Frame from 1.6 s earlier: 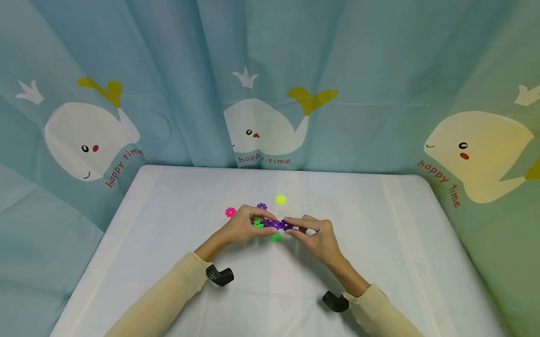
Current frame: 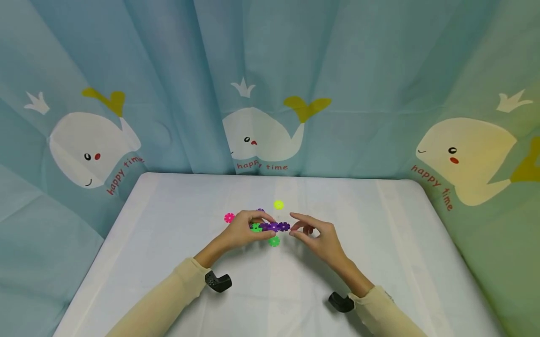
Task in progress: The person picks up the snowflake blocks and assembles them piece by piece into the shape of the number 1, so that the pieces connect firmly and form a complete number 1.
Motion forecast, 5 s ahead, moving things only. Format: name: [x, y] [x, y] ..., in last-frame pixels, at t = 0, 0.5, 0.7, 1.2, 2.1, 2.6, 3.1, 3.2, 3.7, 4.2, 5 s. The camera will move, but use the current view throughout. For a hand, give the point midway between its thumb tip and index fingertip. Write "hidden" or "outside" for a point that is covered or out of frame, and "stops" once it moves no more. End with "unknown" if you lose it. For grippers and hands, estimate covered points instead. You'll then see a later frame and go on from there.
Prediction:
purple and green snowflake block chain: [264, 227] [263, 229] [260, 228] [254, 227] [255, 228] [253, 228] [252, 229] [252, 229] [256, 230] [257, 231] [261, 230]
dark purple snowflake block: [284, 227] [282, 225] [278, 223] [272, 223] [269, 225] [268, 226] [268, 228] [268, 229] [272, 229] stops
green snowflake block: [274, 242] [274, 242] [274, 242] [274, 242] [275, 242] [278, 241] [287, 233] [288, 231] [287, 227] [283, 229] [283, 230]
right hand: [301, 226] [301, 227] [301, 226] [294, 232] [285, 242] [287, 242] [298, 234] [299, 233] [297, 229] [294, 231] [294, 233]

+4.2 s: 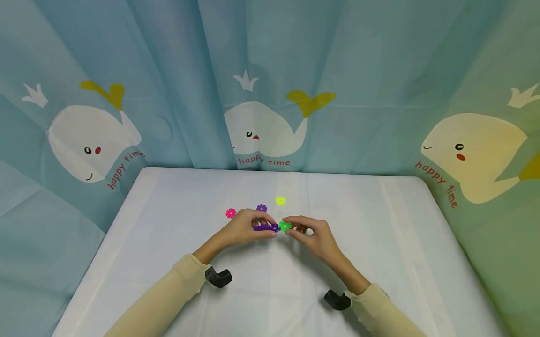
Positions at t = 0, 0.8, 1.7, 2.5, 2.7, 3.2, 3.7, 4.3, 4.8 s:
purple and green snowflake block chain: [259, 227] [263, 227] [262, 227] [260, 228] [256, 227] [248, 229] [245, 230] [245, 229] [248, 227]
dark purple snowflake block: [274, 227] [276, 228] [277, 227] [272, 228] [268, 227] [260, 227] stops
green snowflake block: [285, 226] [286, 228] [286, 227] [281, 227] [276, 225] [268, 225] stops
yellow snowflake block: [281, 200] [281, 200] [281, 200] [281, 200] [281, 200] [281, 200] [280, 201] [285, 208] [288, 214]
left hand: [286, 232] [289, 232] [291, 228] [286, 230] [283, 227] [276, 228] [273, 229] [276, 229] [278, 228]
right hand: [296, 228] [297, 230] [297, 229] [295, 229] [296, 224] [297, 209] [290, 203] [295, 209] [299, 214]

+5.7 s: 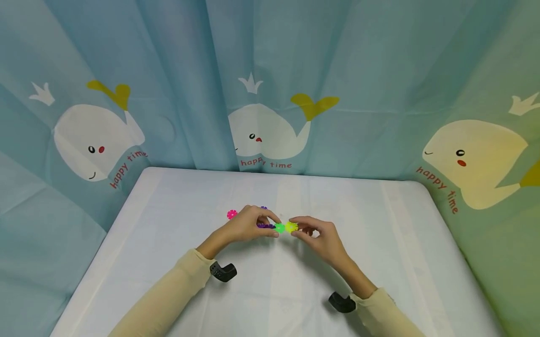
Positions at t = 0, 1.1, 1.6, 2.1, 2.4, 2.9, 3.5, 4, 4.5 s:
purple and green snowflake block chain: [262, 226] [263, 229] [263, 230] [264, 230] [264, 230] [265, 230] [260, 235] [255, 233] [240, 230]
dark purple snowflake block: [271, 227] [270, 230] [271, 231] [271, 230] [270, 229] [268, 230] [263, 235] [258, 232] [243, 230]
green snowflake block: [281, 228] [279, 233] [280, 234] [281, 233] [280, 231] [278, 231] [270, 237] [265, 234] [250, 232]
yellow snowflake block: [291, 227] [289, 231] [288, 233] [288, 232] [289, 231] [288, 232] [279, 237] [275, 234] [259, 231]
left hand: [290, 231] [289, 236] [289, 238] [290, 236] [292, 233] [292, 232] [287, 238] [283, 236] [268, 233]
right hand: [301, 229] [300, 234] [299, 236] [299, 235] [300, 233] [301, 233] [308, 232] [309, 231] [289, 228]

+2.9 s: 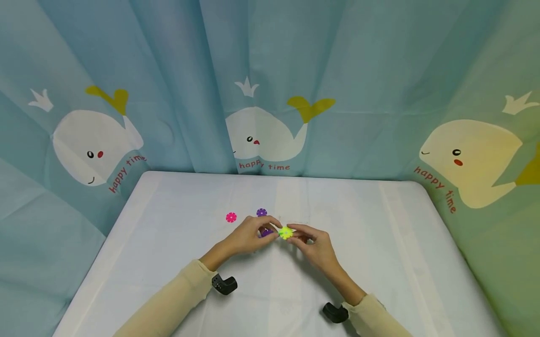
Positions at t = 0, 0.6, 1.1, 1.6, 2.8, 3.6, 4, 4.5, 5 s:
purple and green snowflake block chain: [263, 232] [259, 236] [254, 235] [239, 232] [230, 230] [239, 226] [247, 228] [251, 227] [255, 228]
dark purple snowflake block: [267, 232] [261, 236] [256, 234] [241, 232] [233, 229] [241, 226] [249, 228] [253, 227] [258, 228]
green snowflake block: [276, 233] [269, 238] [264, 236] [248, 234] [240, 229] [249, 225] [258, 227] [262, 226] [265, 229]
yellow snowflake block: [286, 233] [277, 238] [273, 236] [257, 232] [248, 227] [258, 224] [267, 227] [271, 227] [275, 229]
purple snowflake block: [262, 213] [262, 213] [262, 213] [262, 213] [265, 216] [278, 220] [282, 225] stops
left hand: [290, 234] [286, 240] [281, 238] [267, 235] [259, 229] [268, 226] [277, 229] [281, 229] [285, 231]
right hand: [299, 235] [306, 233] [307, 233] [288, 229] [274, 217] [288, 222] [293, 226] [293, 227] [297, 230]

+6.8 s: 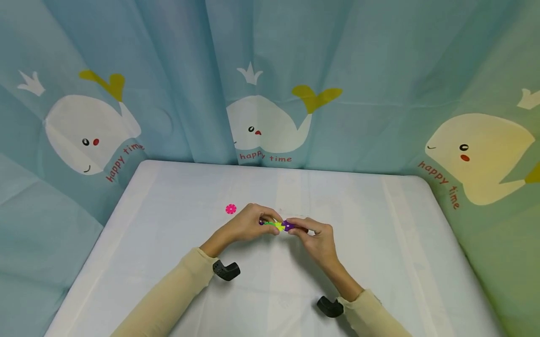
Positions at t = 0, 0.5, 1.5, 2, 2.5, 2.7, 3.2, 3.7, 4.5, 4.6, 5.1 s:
purple and green snowflake block chain: [262, 222] [259, 221] [246, 224] [233, 223] [230, 222] [228, 223] [219, 222] [206, 221] [212, 224] [213, 224] [227, 220]
green snowflake block: [270, 223] [267, 221] [251, 224] [237, 223] [233, 221] [231, 222] [221, 221] [209, 220] [215, 224] [215, 224] [230, 220]
yellow snowflake block: [280, 226] [277, 223] [261, 223] [246, 220] [242, 219] [240, 220] [231, 220] [228, 222] [223, 226] [224, 226] [239, 221]
purple snowflake block: [288, 226] [286, 223] [270, 222] [257, 220] [250, 217] [249, 219] [240, 217] [228, 217] [232, 224] [233, 224] [247, 220]
pink snowflake block: [230, 209] [230, 209] [230, 209] [230, 209] [230, 209] [230, 209] [230, 209] [232, 211] [248, 211] [252, 211] [279, 214]
left hand: [291, 230] [289, 227] [275, 225] [264, 224] [262, 219] [260, 221] [251, 219] [238, 218] [243, 227] [244, 226] [259, 222]
right hand: [299, 227] [297, 225] [300, 220] [288, 223] [285, 223] [281, 223] [253, 214] [240, 212] [257, 211] [261, 211] [286, 214]

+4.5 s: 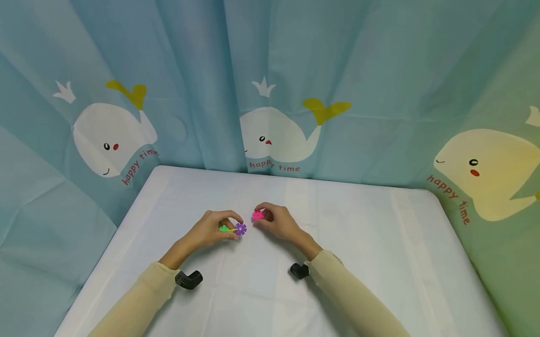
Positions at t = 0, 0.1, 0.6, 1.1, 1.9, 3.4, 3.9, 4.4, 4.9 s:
purple and green snowflake block chain: [222, 228] [222, 229] [236, 225] [258, 222] [266, 223] [270, 227] [271, 227] [271, 226] [264, 228]
green snowflake block: [224, 228] [225, 229] [239, 225] [260, 223] [269, 223] [272, 227] [273, 227] [273, 226] [278, 229]
yellow snowflake block: [232, 230] [233, 230] [247, 226] [268, 225] [276, 224] [280, 228] [281, 227] [281, 226] [287, 228]
purple snowflake block: [240, 229] [241, 229] [256, 225] [277, 226] [286, 226] [289, 231] [291, 230] [291, 228] [296, 228]
pink snowflake block: [257, 216] [262, 217] [287, 219] [300, 226] [300, 227] [300, 233] [302, 233] [303, 230] [307, 229]
left hand: [251, 232] [252, 232] [267, 228] [289, 229] [297, 229] [300, 235] [301, 235] [301, 232] [290, 231]
right hand: [265, 217] [269, 218] [294, 222] [306, 229] [307, 229] [307, 235] [310, 235] [310, 232] [316, 230]

